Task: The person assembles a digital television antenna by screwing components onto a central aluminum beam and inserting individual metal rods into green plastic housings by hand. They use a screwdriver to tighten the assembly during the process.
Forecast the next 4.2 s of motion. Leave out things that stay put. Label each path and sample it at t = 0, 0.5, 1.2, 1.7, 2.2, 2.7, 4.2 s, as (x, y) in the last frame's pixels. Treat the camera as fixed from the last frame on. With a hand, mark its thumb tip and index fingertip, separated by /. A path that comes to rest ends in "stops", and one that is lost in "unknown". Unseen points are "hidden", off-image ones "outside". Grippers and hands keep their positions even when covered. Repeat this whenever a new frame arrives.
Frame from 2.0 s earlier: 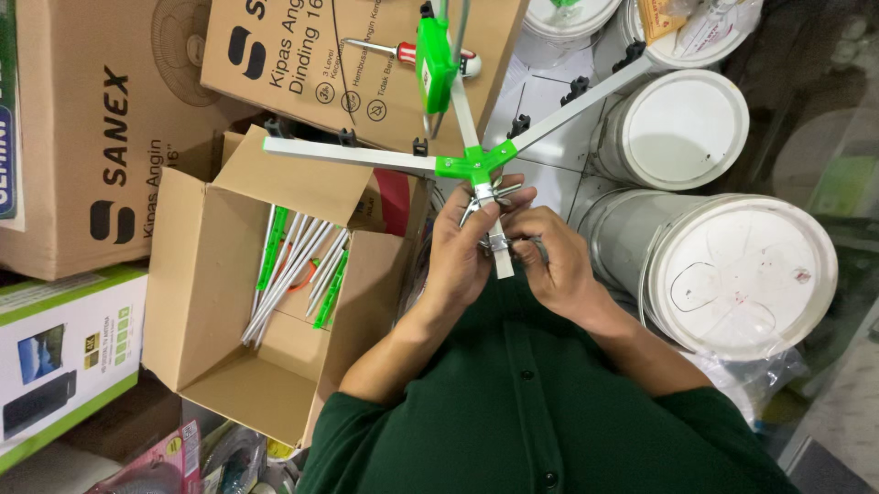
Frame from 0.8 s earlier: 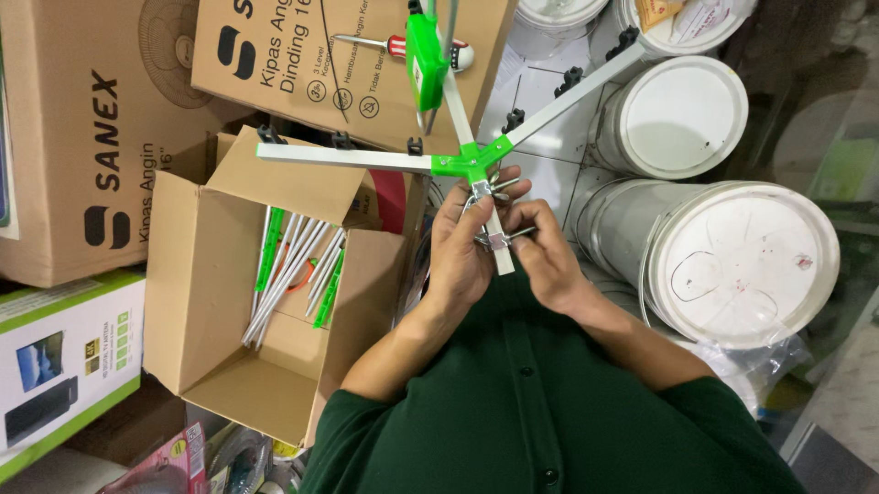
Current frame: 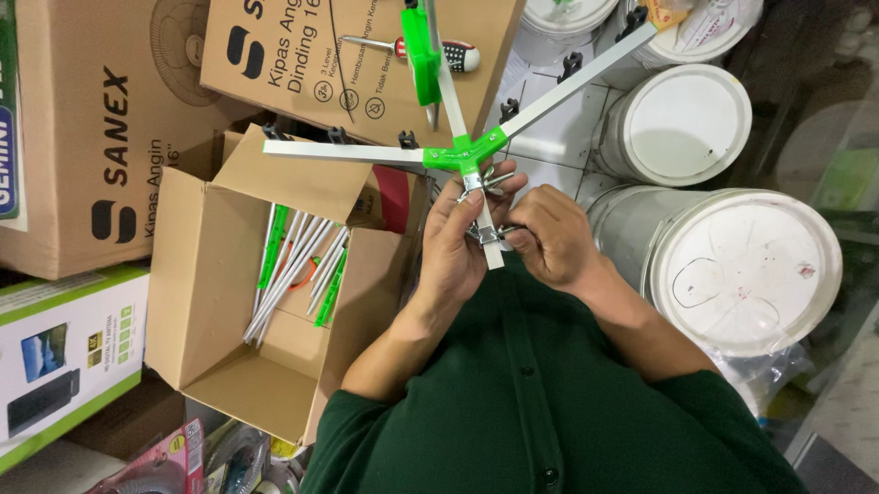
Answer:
TV antenna assembly with green housings: (466, 154) (467, 151) (464, 151) (471, 151) (475, 149) (477, 150) (486, 150)
right hand: (503, 236)/(509, 223) (499, 236)/(505, 225) (534, 183)/(513, 165) (505, 191)/(506, 174) (511, 202)/(505, 176) (517, 205)/(509, 180) (522, 187)/(521, 175)

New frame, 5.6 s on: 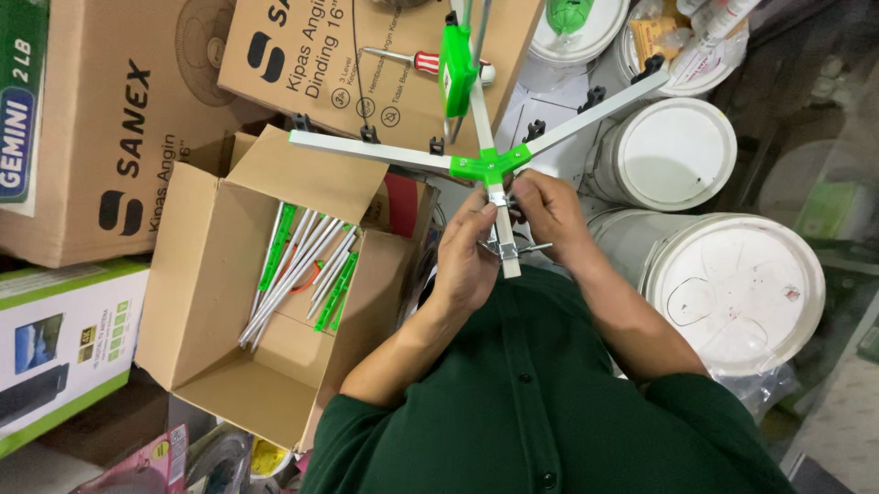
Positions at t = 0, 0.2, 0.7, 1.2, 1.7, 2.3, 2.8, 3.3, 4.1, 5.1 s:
right hand: (512, 185)/(511, 193) (511, 215)/(520, 185) (511, 196)/(520, 193) (508, 211)/(512, 189) (512, 191)/(507, 186) (512, 199)/(518, 200) (513, 220)/(513, 186) (508, 198)/(519, 200) (502, 212)/(509, 188) (494, 224)/(498, 196)

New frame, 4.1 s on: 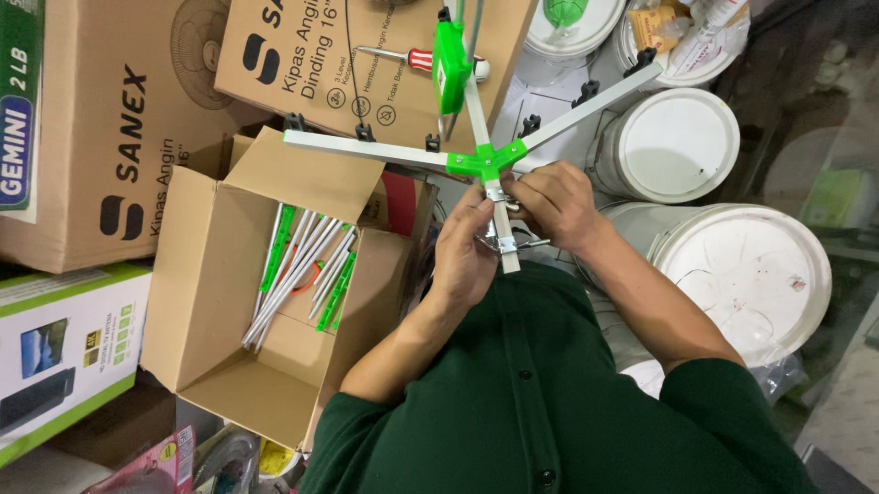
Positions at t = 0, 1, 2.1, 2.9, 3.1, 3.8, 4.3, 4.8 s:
TV antenna assembly with green housings: (486, 161) (475, 163) (486, 166) (472, 135) (456, 142) stops
left hand: (485, 203)/(508, 173) (473, 207)/(496, 175) (487, 206)/(503, 175) (479, 194)/(472, 164) (453, 196)/(445, 160) (456, 241)/(450, 204) (449, 243)/(457, 205) (460, 238)/(458, 204)
right hand: (502, 209)/(509, 183) (495, 220)/(498, 192) (575, 190)/(534, 191) (506, 222)/(482, 215) (484, 227)/(460, 222) (486, 234)/(469, 227) (478, 237)/(468, 223) (485, 227)/(468, 211)

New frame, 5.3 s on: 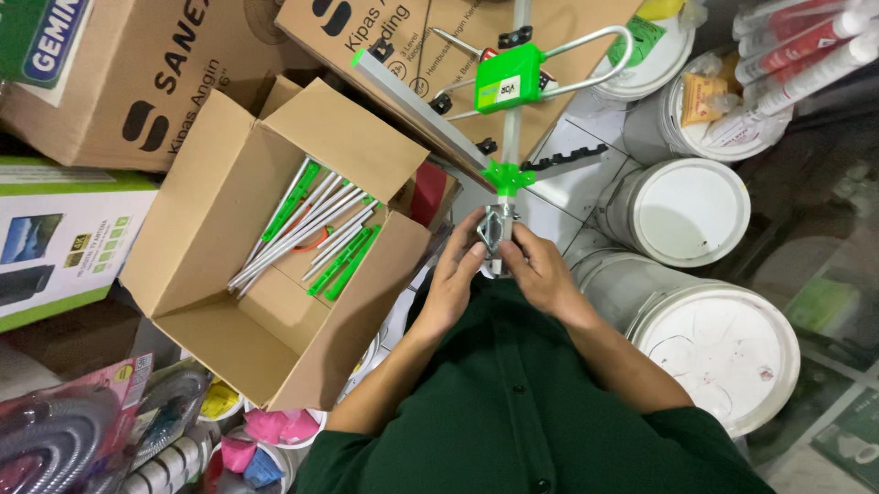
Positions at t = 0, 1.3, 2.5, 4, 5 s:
TV antenna assembly with green housings: (508, 174) (497, 179) (425, 194) stops
bunch of short aluminum rods: (338, 243) (338, 243) (290, 262) (207, 287) (362, 222)
left hand: (481, 248)/(483, 211) (501, 297)/(488, 255) (224, 331)/(189, 299) (233, 347)/(173, 305) (372, 213)/(379, 204)
right hand: (502, 244)/(497, 236) (502, 274)/(499, 256) (301, 260)/(281, 250) (232, 302)/(211, 291) (495, 209)/(483, 197)

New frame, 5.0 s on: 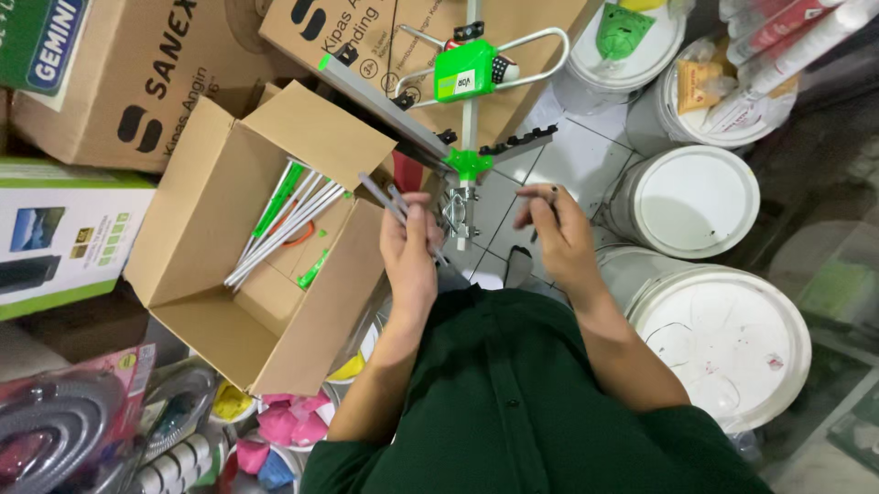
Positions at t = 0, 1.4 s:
TV antenna assembly with green housings: (468, 159) (564, 229)
bunch of short aluminum rods: (402, 217) (538, 224)
single short aluminum rod: (544, 215) (577, 223)
left hand: (416, 206)/(422, 199) (546, 240)/(551, 214)
right hand: (532, 205)/(520, 195) (558, 215)/(568, 201)

